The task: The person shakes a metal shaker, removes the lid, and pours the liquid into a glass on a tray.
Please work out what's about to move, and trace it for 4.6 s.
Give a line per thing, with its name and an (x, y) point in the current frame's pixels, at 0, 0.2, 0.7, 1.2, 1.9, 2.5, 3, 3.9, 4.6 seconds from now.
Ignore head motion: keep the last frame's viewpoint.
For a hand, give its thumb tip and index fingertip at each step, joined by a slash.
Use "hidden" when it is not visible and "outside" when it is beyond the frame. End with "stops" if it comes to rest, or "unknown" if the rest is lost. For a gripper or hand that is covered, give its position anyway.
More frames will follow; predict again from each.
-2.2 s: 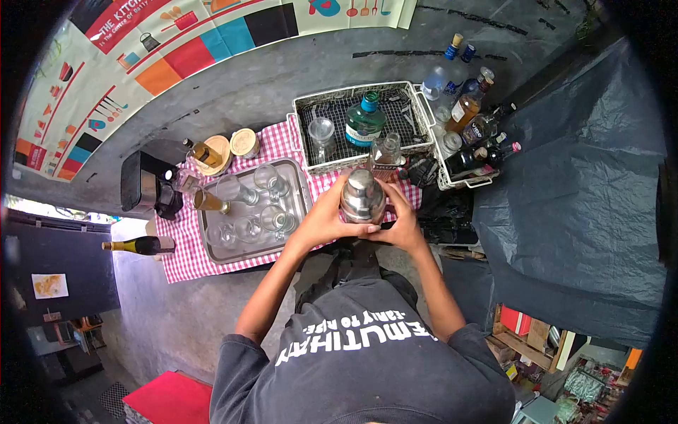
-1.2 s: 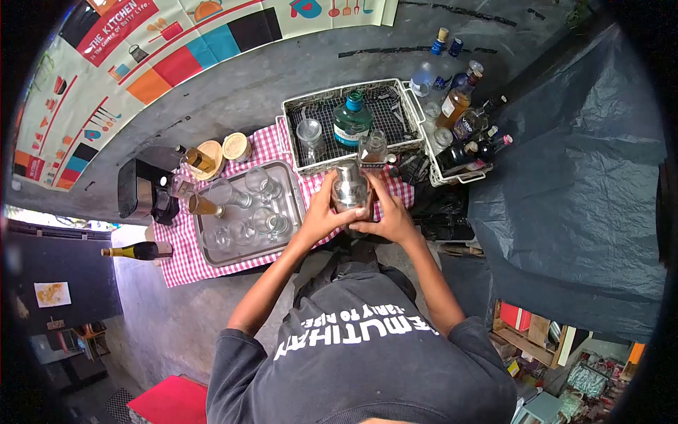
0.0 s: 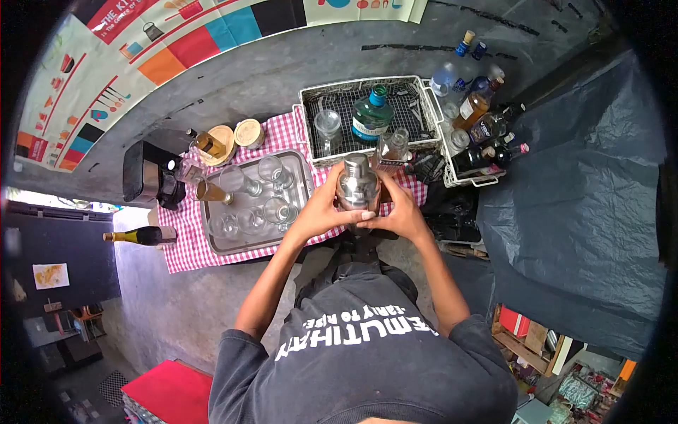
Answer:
steel cocktail shaker cup: (358, 201) (360, 199) (364, 180) (353, 210) (345, 250) (326, 199) (310, 179) (325, 244) (333, 208)
domed steel shaker lid: (357, 176) (360, 194) (365, 225) (350, 186) (347, 218) (329, 196) (304, 207) (334, 218) (336, 204)
left hand: (369, 216)/(354, 163) (364, 224)/(355, 160) (358, 208)/(365, 177) (362, 219)/(339, 169) (352, 224)/(347, 224) (321, 220)/(328, 170) (307, 210)/(306, 197) (335, 215)/(333, 230) (323, 228)/(335, 180)
right hand: (359, 224)/(371, 168) (362, 223)/(370, 164) (365, 191)/(373, 179) (353, 230)/(366, 178) (347, 234)/(354, 230) (327, 212)/(341, 162) (313, 187)/(319, 167) (329, 222)/(340, 235) (324, 229)/(350, 180)

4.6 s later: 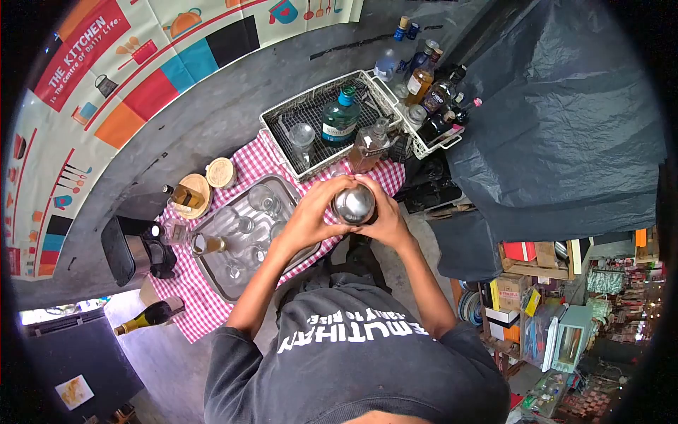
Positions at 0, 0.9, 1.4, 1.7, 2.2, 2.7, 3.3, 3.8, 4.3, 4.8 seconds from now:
steel cocktail shaker cup: (353, 207) (347, 218) (344, 237) (347, 235) (366, 218) (361, 202) (357, 227) (348, 237) (353, 202) (364, 183)
domed steel shaker lid: (355, 202) (345, 193) (347, 211) (353, 201) (376, 221) (367, 217) (359, 192) (351, 205) (353, 195) (364, 228)
left hand: (351, 228)/(349, 180) (348, 222)/(343, 187) (346, 198)/(340, 220) (359, 209)/(349, 196) (362, 236)/(379, 192) (360, 228)/(371, 187) (361, 196)/(360, 198) (355, 207)/(355, 209) (365, 225)/(348, 163) (365, 225)/(368, 187)
right hand: (349, 230)/(359, 177) (343, 234)/(358, 180) (358, 209)/(348, 217) (349, 237)/(356, 199) (362, 220)/(382, 185) (359, 211)/(377, 183) (359, 203)/(362, 197) (349, 225)/(354, 203) (352, 221)/(367, 163) (362, 202)/(377, 189)

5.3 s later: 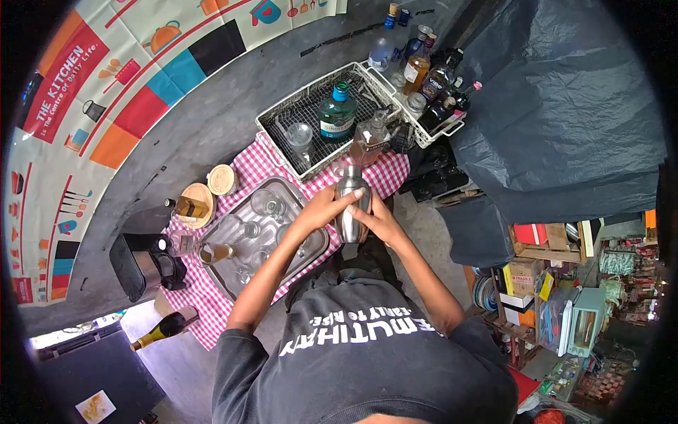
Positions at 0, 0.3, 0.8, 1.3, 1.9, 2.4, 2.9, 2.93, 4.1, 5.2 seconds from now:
steel cocktail shaker cup: (352, 220) (350, 235) (358, 195) (369, 185) (359, 239) (362, 222) (368, 185) (368, 184) (371, 190) (367, 193)
domed steel shaker lid: (353, 184) (350, 202) (361, 177) (373, 223) (357, 205) (365, 184) (369, 221) (367, 223) (373, 173) (379, 162)
left hand: (363, 194)/(353, 204) (355, 198)/(343, 228) (372, 212)/(358, 156) (381, 241)/(383, 177) (359, 211)/(351, 221) (361, 205)/(354, 183) (365, 259)/(361, 157) (363, 262)/(360, 156) (365, 215)/(347, 176) (392, 201)/(348, 161)
right hand: (349, 211)/(356, 187) (351, 213)/(349, 212) (351, 213)/(374, 156) (370, 195)/(386, 179) (358, 222)/(353, 215) (360, 211)/(361, 187) (369, 192)/(393, 177) (368, 193)/(393, 179) (362, 209)/(369, 157) (378, 171)/(361, 153)

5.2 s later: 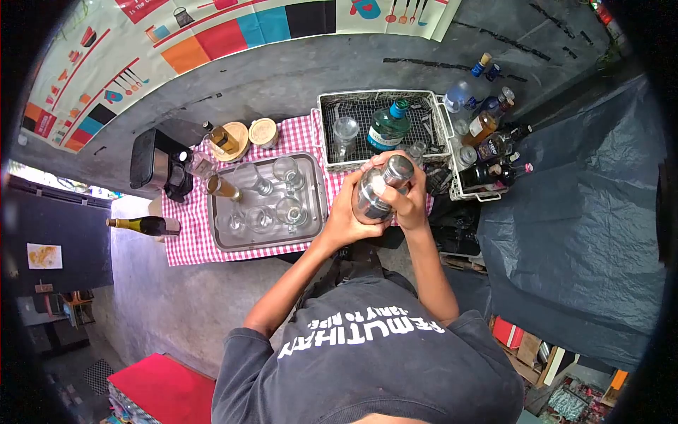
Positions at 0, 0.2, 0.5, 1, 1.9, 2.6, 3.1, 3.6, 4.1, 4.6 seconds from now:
steel cocktail shaker cup: (370, 206) (369, 204) (372, 201) (368, 202) (342, 208) (339, 210) (348, 207) (349, 200) stops
domed steel shaker lid: (389, 180) (388, 179) (390, 176) (385, 175) (392, 186) (392, 199) (363, 195) (362, 183) stops
left hand: (388, 225)/(368, 168) (387, 224)/(365, 167) (388, 222)/(368, 161) (382, 224)/(366, 165) (355, 226)/(336, 185) (352, 226)/(330, 188) (362, 226)/(343, 182) (366, 218)/(346, 168) (369, 214)/(346, 162) (376, 213)/(348, 161)
right hand: (382, 187)/(378, 165) (383, 186)/(377, 163) (384, 186)/(378, 162) (381, 181)/(370, 161) (410, 171)/(396, 165) (401, 187)/(397, 185) (351, 199)/(361, 182) (348, 181)/(358, 170) (347, 176)/(356, 167) (349, 176)/(358, 167)

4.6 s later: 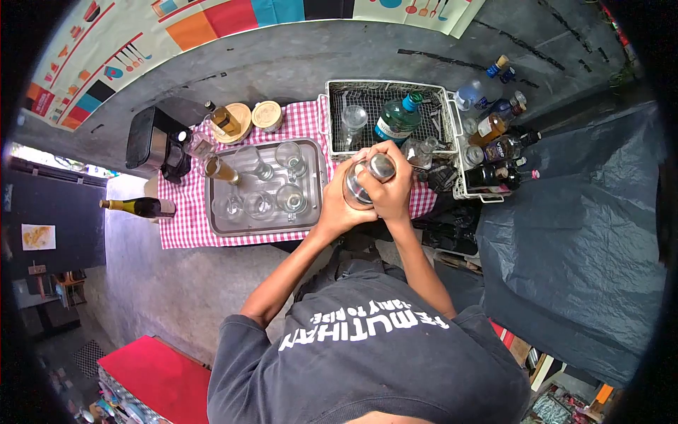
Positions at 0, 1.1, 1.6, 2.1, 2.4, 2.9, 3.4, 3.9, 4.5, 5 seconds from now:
steel cocktail shaker cup: (359, 191) (370, 185) (372, 194) (371, 179) (373, 187) (378, 194) (375, 194) (380, 199) (368, 190) (352, 176)
domed steel shaker lid: (374, 173) (387, 153) (390, 163) (392, 150) (404, 160) (402, 165) (397, 163) (397, 167) (378, 163) (370, 152)
left hand: (383, 209)/(358, 152) (387, 211)/(381, 148) (392, 219)/(382, 160) (394, 198)/(367, 144) (384, 210)/(367, 148) (393, 224)/(393, 171) (392, 223)/(388, 164) (397, 227)/(391, 173) (387, 218)/(374, 157) (376, 198)/(349, 143)
right hand: (360, 168)/(370, 159) (378, 158)/(378, 140) (384, 167)/(379, 151) (365, 156)/(383, 133) (398, 160)/(398, 141) (398, 169)/(392, 153) (390, 165)/(387, 151) (387, 166)/(387, 155) (393, 149)/(368, 137) (347, 170)/(371, 126)

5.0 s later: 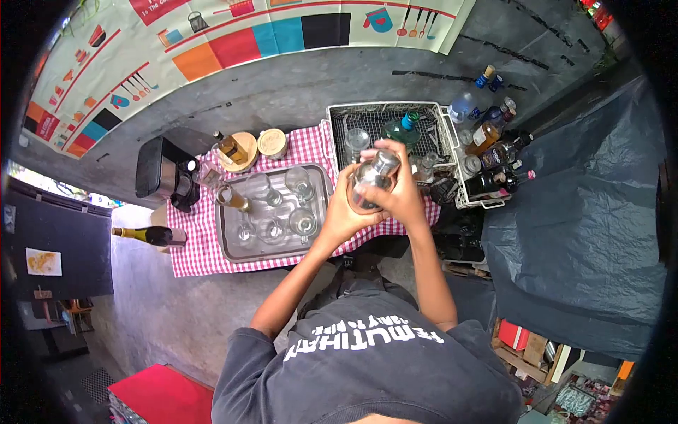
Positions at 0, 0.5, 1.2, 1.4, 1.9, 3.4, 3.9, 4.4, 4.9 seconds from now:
steel cocktail shaker cup: (363, 195) (356, 198) (356, 251) (359, 243) (369, 212) (372, 224) (358, 242) (356, 242) (348, 225)
domed steel shaker lid: (379, 171) (374, 177) (361, 226) (379, 215) (357, 235) (379, 230) (381, 220) (378, 219) (369, 212)
left hand: (387, 213)/(358, 165) (371, 219)/(353, 163) (366, 239)/(345, 224) (361, 255)/(359, 213) (359, 237)/(353, 198) (359, 244)/(373, 195) (371, 248)/(364, 213) (362, 249)/(366, 216) (354, 248)/(360, 194)
right hand: (360, 189)/(378, 147) (352, 194)/(379, 158) (379, 225)/(359, 224) (380, 228)/(382, 212) (351, 233)/(381, 202) (351, 240)/(394, 207) (380, 228)/(374, 225) (381, 230)/(370, 229) (361, 227)/(390, 200)

